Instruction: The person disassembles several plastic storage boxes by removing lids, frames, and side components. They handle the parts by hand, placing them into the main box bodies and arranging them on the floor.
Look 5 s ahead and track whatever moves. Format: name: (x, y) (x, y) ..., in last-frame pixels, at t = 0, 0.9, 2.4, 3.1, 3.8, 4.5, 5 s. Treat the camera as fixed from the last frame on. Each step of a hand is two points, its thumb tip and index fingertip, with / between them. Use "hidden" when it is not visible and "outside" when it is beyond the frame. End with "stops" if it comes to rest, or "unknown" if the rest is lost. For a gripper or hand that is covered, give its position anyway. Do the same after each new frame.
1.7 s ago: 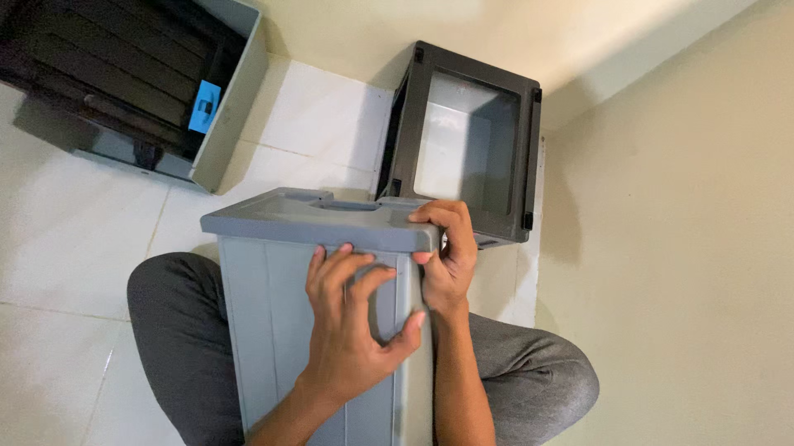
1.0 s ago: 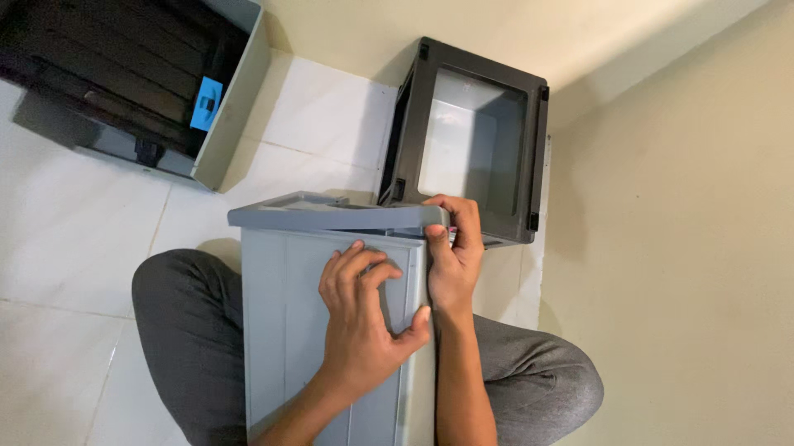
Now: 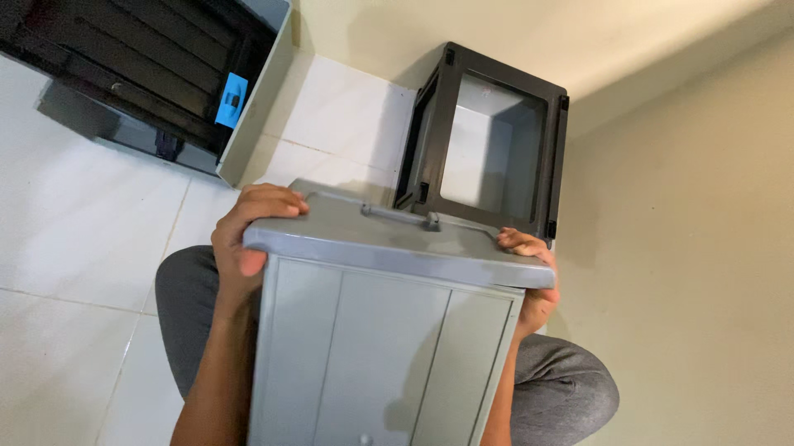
gray plastic drawer with front panel: (387, 325) (374, 338) (356, 336) (350, 340) (346, 339) (381, 329) (375, 329)
left hand: (255, 268)/(292, 214) (200, 308)/(257, 233) (199, 260)/(249, 230) (177, 270)/(240, 232) (175, 285)/(239, 240) (389, 321)/(375, 219) (334, 274)/(336, 187)
right hand: (555, 300)/(512, 256) (560, 325)/(511, 268) (552, 335)/(504, 273) (560, 309)/(506, 255) (545, 323)/(493, 256) (398, 273)/(438, 231) (453, 260)/(458, 214)

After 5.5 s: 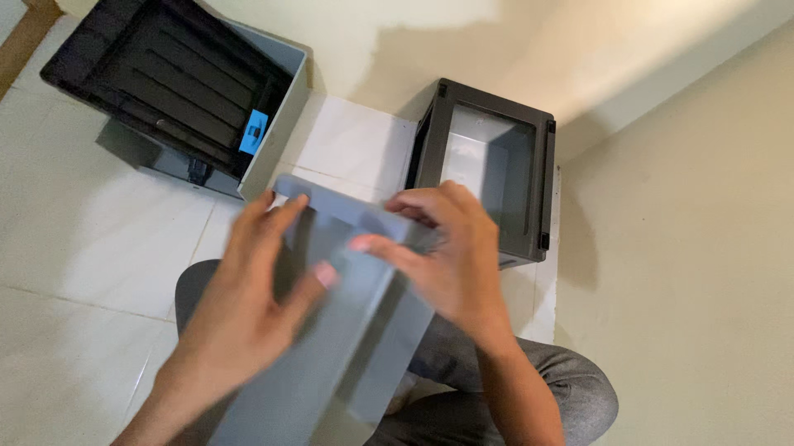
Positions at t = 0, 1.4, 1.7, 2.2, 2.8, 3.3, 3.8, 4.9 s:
gray plastic drawer with front panel: (329, 316) (328, 325) (319, 320) (310, 322) (275, 318) (283, 318) (282, 314) (278, 324)
left hand: (329, 275)/(292, 196) (271, 307)/(265, 233) (230, 283)/(229, 221) (339, 251)/(329, 193) (331, 193)/(314, 191) (321, 226)/(311, 202) (312, 220)/(304, 184) (317, 234)/(295, 214)
right hand: (356, 248)/(396, 205) (350, 235)/(360, 201) (425, 242)/(435, 211) (420, 255)/(430, 221) (385, 292)/(386, 280) (391, 288)/(391, 277) (387, 301)/(390, 285) (389, 290)/(387, 268)

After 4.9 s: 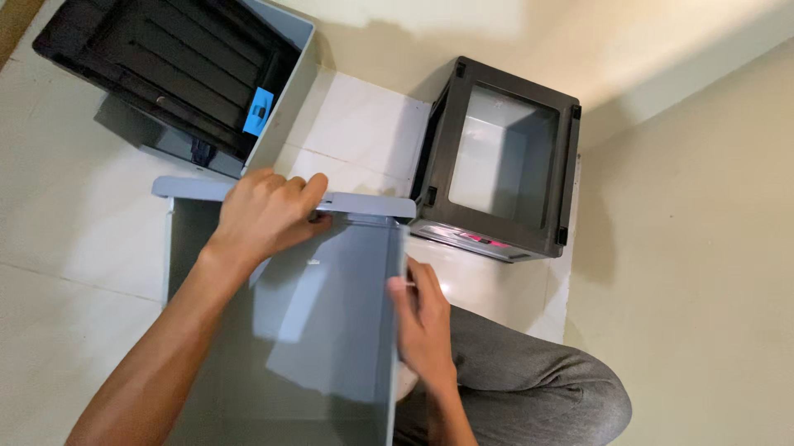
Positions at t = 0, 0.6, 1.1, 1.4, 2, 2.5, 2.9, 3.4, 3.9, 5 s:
gray plastic drawer with front panel: (283, 310) (277, 325) (287, 327) (299, 328) (300, 327) (308, 324) (326, 311) (318, 301) (320, 300) (330, 300)
left hand: (325, 220)/(303, 198) (296, 231)/(263, 224) (313, 238)/(279, 221) (238, 236)/(231, 200) (208, 240)/(208, 224) (153, 235)/(219, 219) (143, 194)/(188, 179) (111, 171)/(177, 149) (151, 175)/(187, 157) (151, 169)/(219, 168)
right hand: (397, 280)/(396, 257) (397, 223)/(376, 212) (410, 219)/(387, 226) (426, 228)/(402, 229) (424, 222)/(407, 194) (457, 223)/(427, 207) (481, 203)/(452, 199) (464, 197)/(433, 197) (460, 204)/(430, 202) (493, 200)/(469, 204)

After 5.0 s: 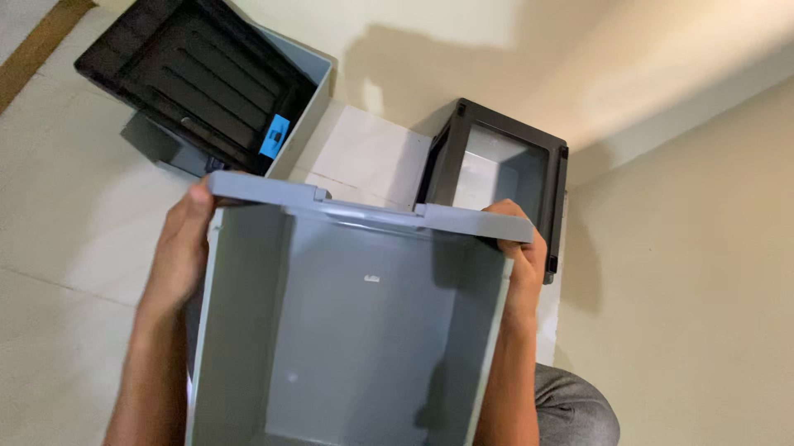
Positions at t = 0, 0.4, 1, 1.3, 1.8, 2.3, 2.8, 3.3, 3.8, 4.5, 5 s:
gray plastic drawer with front panel: (350, 316) (391, 306) (398, 350) (369, 358) (321, 362) (334, 362) (361, 358) (364, 363) (377, 373) (371, 379) (371, 372)
left hand: (195, 187)/(248, 188) (414, 303)/(400, 261) (426, 270)/(438, 242) (402, 272)/(410, 261) (459, 269)/(426, 292) (474, 311)/(436, 321) (489, 373)/(483, 324) (457, 403)/(476, 345) (502, 395)/(463, 367) (495, 406)/(458, 380) (487, 381)/(451, 357)
right hand: (504, 228)/(481, 231) (492, 236)/(496, 229) (487, 245)/(478, 235) (455, 260)/(417, 219) (474, 250)/(466, 273) (522, 318)/(508, 328) (526, 310)/(512, 327) (543, 338)/(512, 332) (521, 370)/(526, 392) (505, 378)/(513, 406) (511, 359)/(505, 377)

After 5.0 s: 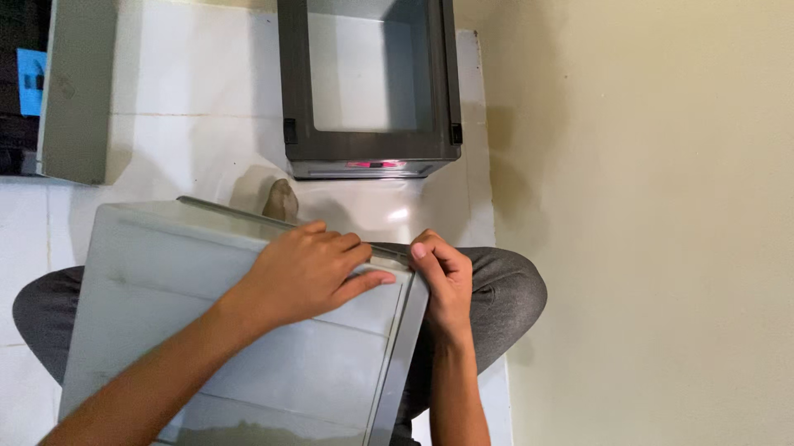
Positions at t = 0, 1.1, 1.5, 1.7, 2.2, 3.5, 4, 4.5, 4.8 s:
gray plastic drawer with front panel: (242, 325) (254, 314) (214, 306) (209, 319) (167, 337) (145, 322) (155, 312) (181, 310) (180, 317)
left hand: (386, 284)/(346, 270) (349, 237)/(325, 209) (289, 190)/(250, 192) (232, 175)/(211, 191) (258, 415)/(242, 369) (252, 360)/(235, 354) (46, 201)/(14, 158) outside/(52, 200) outside/(22, 213)
right hand: (415, 249)/(415, 269) (405, 315)/(439, 250) (362, 407)/(400, 336) (383, 412)/(401, 341) (371, 342)/(377, 246) (249, 177)/(254, 165) (304, 179)/(297, 151) (316, 171)/(298, 147) (328, 171)/(303, 154)

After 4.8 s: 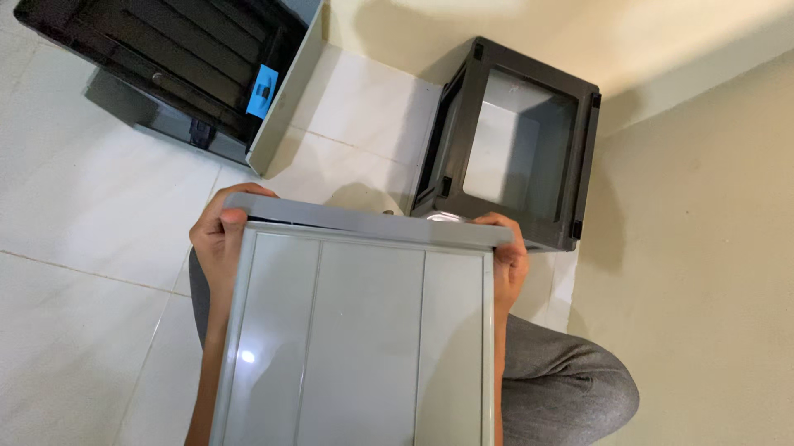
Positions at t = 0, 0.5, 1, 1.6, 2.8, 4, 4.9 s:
gray plastic drawer with front panel: (362, 325) (358, 325) (350, 314) (358, 314) (356, 194) (349, 131) (347, 117)
left hand: (237, 210)/(268, 200) (214, 198)/(251, 180) (193, 198)/(235, 163) (237, 215)/(220, 192) (210, 210)/(202, 120) (272, 182)/(251, 154) (270, 188)/(254, 163)
right hand: (517, 248)/(478, 222) (519, 235)/(484, 203) (523, 252)/(492, 206) (532, 243)/(520, 201) (469, 239)/(487, 171) (392, 235)/(414, 197) (388, 233)/(404, 192)

